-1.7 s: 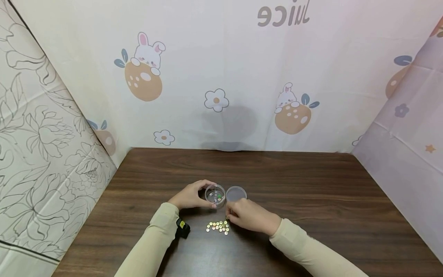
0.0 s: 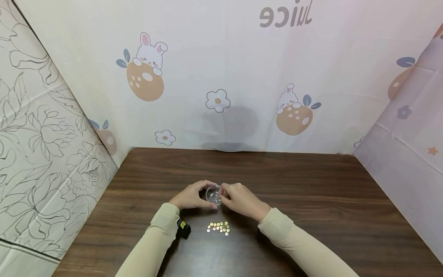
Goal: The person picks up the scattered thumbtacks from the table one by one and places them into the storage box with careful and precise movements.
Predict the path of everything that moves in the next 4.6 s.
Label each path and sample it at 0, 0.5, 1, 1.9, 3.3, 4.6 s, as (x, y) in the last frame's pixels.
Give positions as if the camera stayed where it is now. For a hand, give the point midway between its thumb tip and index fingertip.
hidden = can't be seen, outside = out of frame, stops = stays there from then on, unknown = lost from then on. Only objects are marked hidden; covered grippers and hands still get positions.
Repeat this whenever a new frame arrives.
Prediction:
gold thumbtack: (228, 226) (228, 226) (228, 226) (228, 226) (227, 226) (226, 203)
right hand: (227, 198) (227, 197) (229, 201) (232, 219) (237, 226) (233, 205)

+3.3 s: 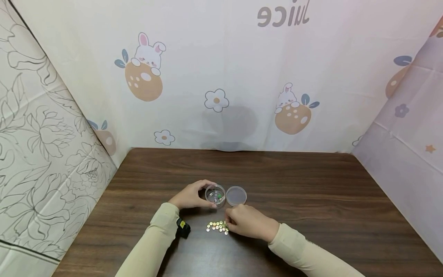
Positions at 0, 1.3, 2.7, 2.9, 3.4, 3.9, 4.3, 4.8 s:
gold thumbtack: (226, 225) (225, 202) (219, 194) (218, 194) hidden hidden hidden hidden
right hand: (236, 225) (232, 204) (225, 196) (224, 194) (229, 199) (233, 209) (233, 220) (236, 230)

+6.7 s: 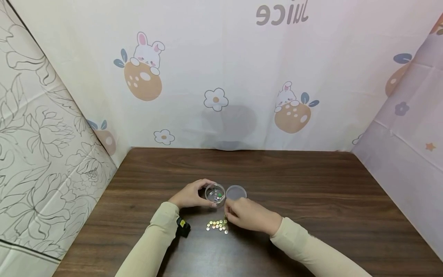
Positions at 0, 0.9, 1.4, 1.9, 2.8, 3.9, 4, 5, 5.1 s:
gold thumbtack: (226, 216) (219, 193) (216, 193) (215, 192) hidden hidden hidden hidden hidden
right hand: (234, 215) (227, 194) (223, 194) (221, 194) (229, 207) (234, 223) (235, 223) (232, 215) (232, 214)

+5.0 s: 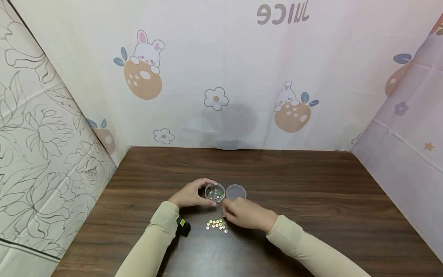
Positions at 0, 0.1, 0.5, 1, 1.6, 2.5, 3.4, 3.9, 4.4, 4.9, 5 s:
gold thumbtack: (224, 215) (224, 213) (222, 201) (219, 196) (214, 194) hidden hidden hidden hidden hidden hidden
right hand: (232, 214) (232, 213) (230, 202) (225, 198) (221, 196) (226, 198) (232, 224) (232, 232) stops

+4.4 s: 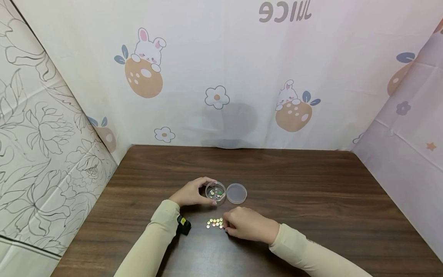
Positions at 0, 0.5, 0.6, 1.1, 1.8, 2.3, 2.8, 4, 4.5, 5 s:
gold thumbtack: (226, 229) (225, 229) (225, 229) (225, 226) (224, 222) (223, 215) (222, 204) (215, 192) (213, 192) hidden
right hand: (233, 231) (234, 230) (234, 228) (233, 224) (231, 221) (230, 215) (228, 205) (221, 193) (219, 192) (222, 195)

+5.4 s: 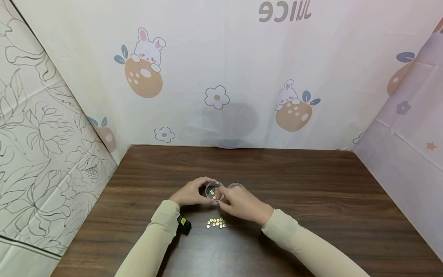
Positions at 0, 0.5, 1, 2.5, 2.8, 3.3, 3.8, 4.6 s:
gold thumbtack: (224, 222) (224, 222) (224, 222) (223, 221) (223, 220) (223, 208) (221, 196) (214, 192)
right hand: (225, 203) (230, 218) (232, 221) (234, 218) (233, 218) (233, 208) (228, 197) (221, 194)

